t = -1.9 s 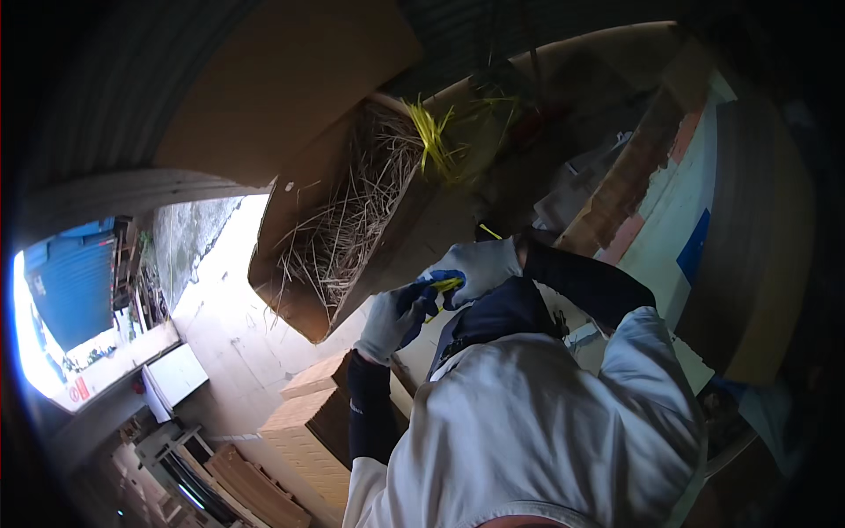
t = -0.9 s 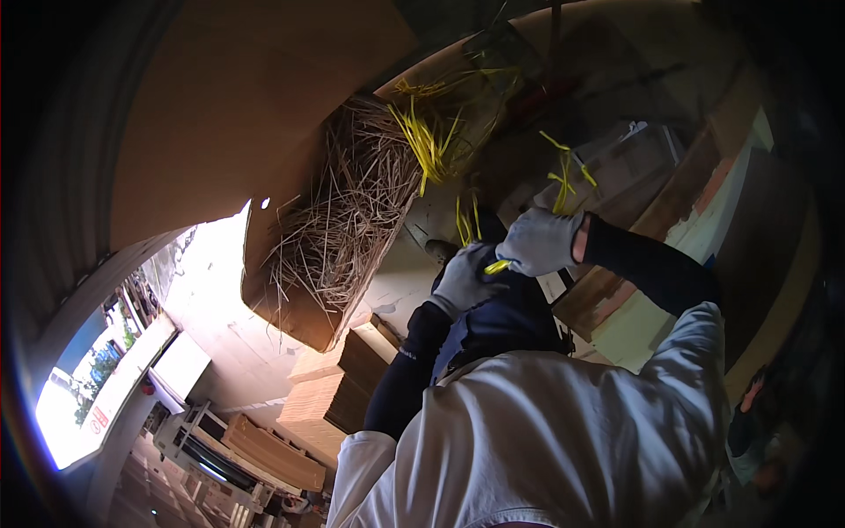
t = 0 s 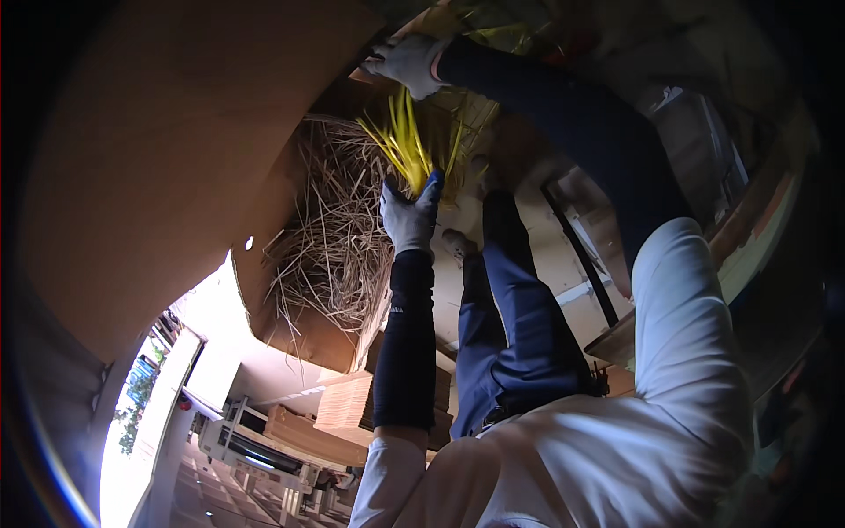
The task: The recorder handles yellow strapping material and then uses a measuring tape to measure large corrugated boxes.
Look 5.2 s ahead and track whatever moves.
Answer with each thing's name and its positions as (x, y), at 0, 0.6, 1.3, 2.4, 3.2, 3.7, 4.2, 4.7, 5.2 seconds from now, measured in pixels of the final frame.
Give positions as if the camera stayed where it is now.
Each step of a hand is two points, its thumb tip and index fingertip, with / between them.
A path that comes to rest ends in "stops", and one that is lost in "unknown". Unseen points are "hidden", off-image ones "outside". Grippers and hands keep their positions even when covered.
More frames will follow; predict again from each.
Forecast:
large bundle of yellow straps: (412, 156) (398, 149) (339, 173) (334, 225) (228, 341) (181, 410) (325, 226) (360, 298) (349, 230)
loose bunch of yellow straps: (495, 34) (495, 34) (495, 34) (495, 34) (495, 34) (495, 34) (495, 34) (455, 28) (481, 56)
left hand: (435, 176)/(399, 173) (448, 175)/(417, 162) (378, 210)/(384, 203) (361, 335)/(382, 317) unknown
right hand: (412, 79)/(369, 61) (412, 157)/(419, 143) (380, 219)/(386, 195) (371, 407)/(365, 363) (492, 397)/(524, 381) (563, 258)/(559, 235) (492, 85)/(495, 89) (427, 23)/(437, 26) (455, 63)/(444, 65)

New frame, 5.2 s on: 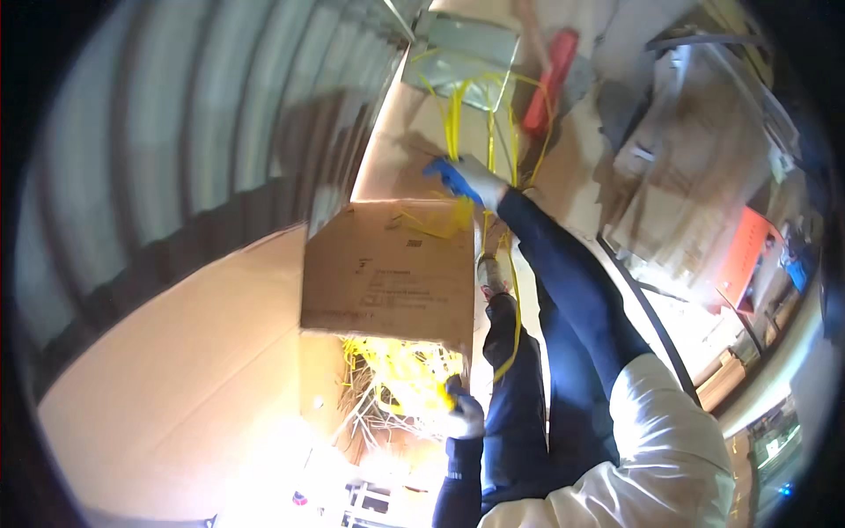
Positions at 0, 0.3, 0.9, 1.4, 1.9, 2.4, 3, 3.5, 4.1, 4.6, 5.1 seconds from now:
large bundle of yellow straps: (407, 376) (382, 407) hidden outside outside outside outside outside outside outside outside
loose bunch of yellow straps: (458, 145) (610, 411) hidden hidden hidden hidden hidden hidden hidden hidden hidden
left hand: (453, 391)/(458, 384) (420, 415)/(432, 405) unknown
right hand: (434, 169)/(424, 177) (571, 407)/(540, 388) unknown

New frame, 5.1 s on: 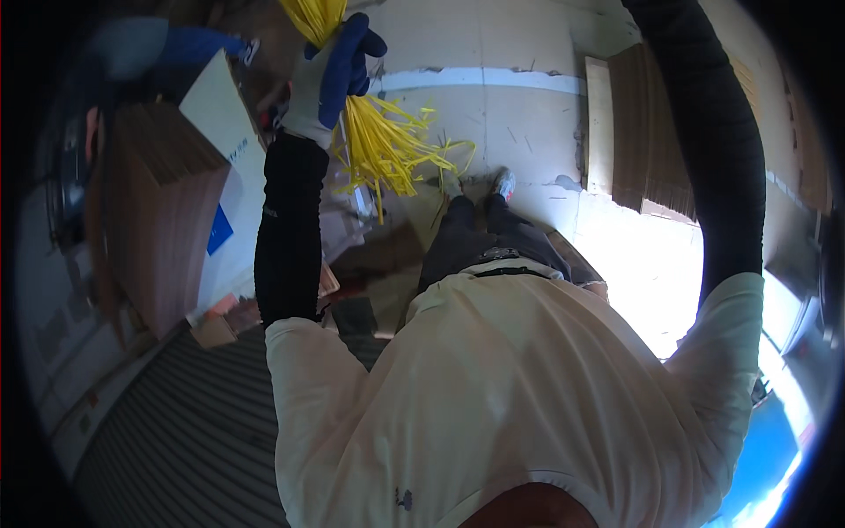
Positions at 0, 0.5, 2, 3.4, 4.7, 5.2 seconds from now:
large bundle of yellow straps: (354, 106) (295, 119) (375, 224) outside outside outside
left hand: (363, 25)/(374, 50) (328, 121)/(338, 141) (376, 224)/(393, 239) (453, 36)/(464, 42) (370, 2)/outside (535, 6)/(530, 20)

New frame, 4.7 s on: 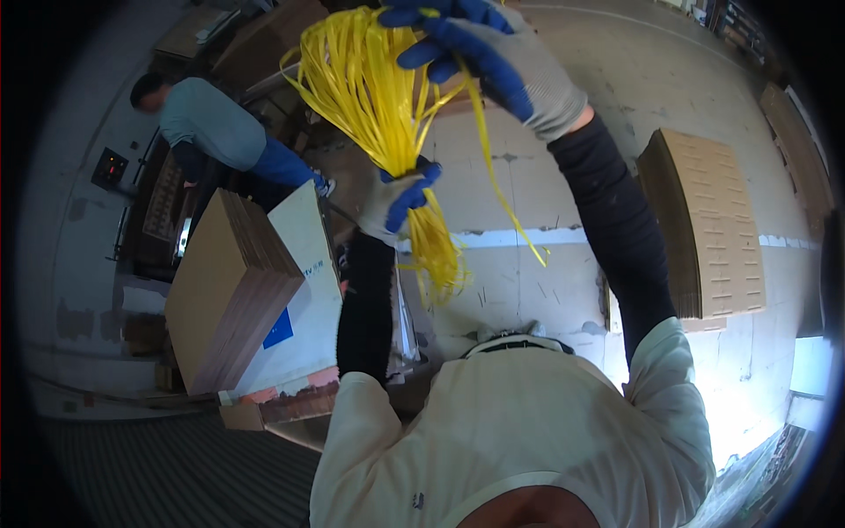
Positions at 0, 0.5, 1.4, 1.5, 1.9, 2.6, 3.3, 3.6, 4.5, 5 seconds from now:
large bundle of yellow straps: (389, 139) (460, 146) (413, 128) (418, 125) (449, 169) (508, 208) (486, 170) (476, 180) (525, 258) (484, 241)
left hand: (426, 176)/(423, 156) (498, 176)/(500, 184) (451, 121)/(456, 147) (451, 120)/(454, 150) (442, 157)/(456, 166) (488, 218)/(484, 200) (465, 166)/(473, 184) (453, 156)/(463, 165) (467, 214)/(488, 168) (444, 219)/(443, 219)
right hand: (433, 25)/(394, 7) outside (526, 162)/(545, 101) (499, 185)/(516, 118) (500, 203)/(497, 200) (544, 219)/(541, 208) (503, 184)/(496, 184) (479, 206)/(482, 172) (481, 231)/(485, 225) (523, 254)/(489, 209)

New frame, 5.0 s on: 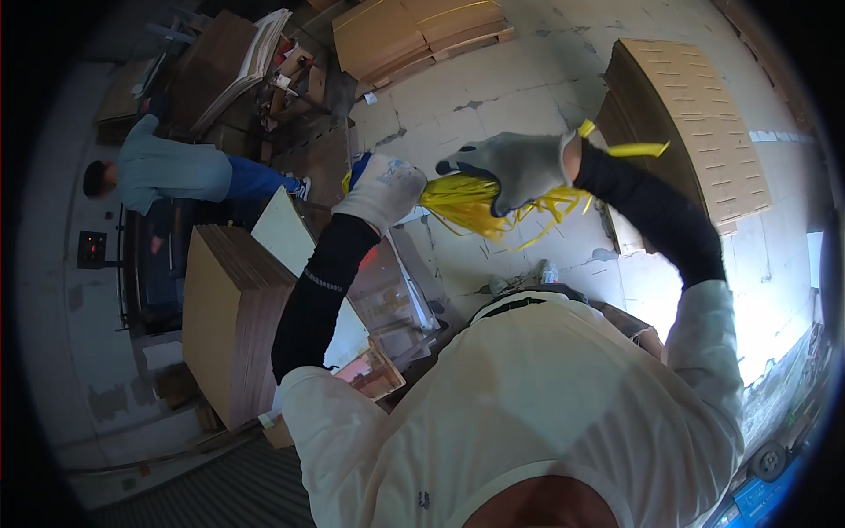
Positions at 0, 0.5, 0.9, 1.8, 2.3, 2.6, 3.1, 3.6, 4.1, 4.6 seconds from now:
large bundle of yellow straps: (456, 198) (422, 109) (399, 125) (407, 79) (496, 160) (422, 75) (402, 77) (525, 158) (455, 109) (566, 98)
left hand: (410, 187)/(409, 187) (416, 160)/(415, 143) (362, 131)/(357, 134) (379, 83)/(367, 82) (466, 142)/(454, 113) (437, 102)/(420, 76) (398, 109)/(375, 93) (497, 172)/(496, 137) (452, 129)/(432, 108) (562, 154)/(547, 105)
right hand: (500, 201)/(450, 164) (461, 120)/(444, 105) (421, 194)/(418, 178) (407, 168)/(405, 162) (487, 112)/(451, 99) (446, 98)/(437, 85) (461, 158)/(463, 149) (528, 105)/(508, 102) (468, 141)/(459, 142) (574, 89)/(555, 93)

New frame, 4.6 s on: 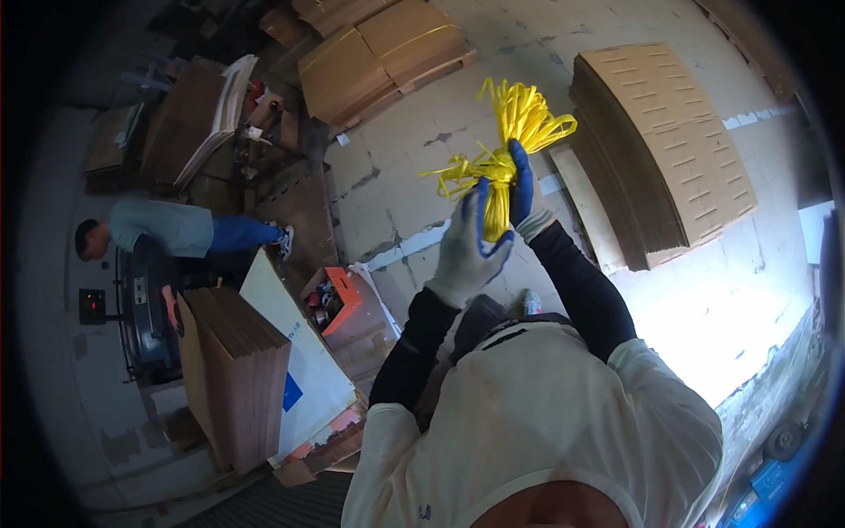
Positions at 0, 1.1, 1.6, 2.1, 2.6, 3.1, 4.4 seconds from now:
large bundle of yellow straps: (504, 162) (436, 34) outside outside outside outside outside
left hand: (501, 231)/(478, 182) (438, 36)/(445, 37) outside outside outside outside outside
right hand: (516, 145)/(497, 153) (451, 22)/(433, 32) outside outside outside outside outside

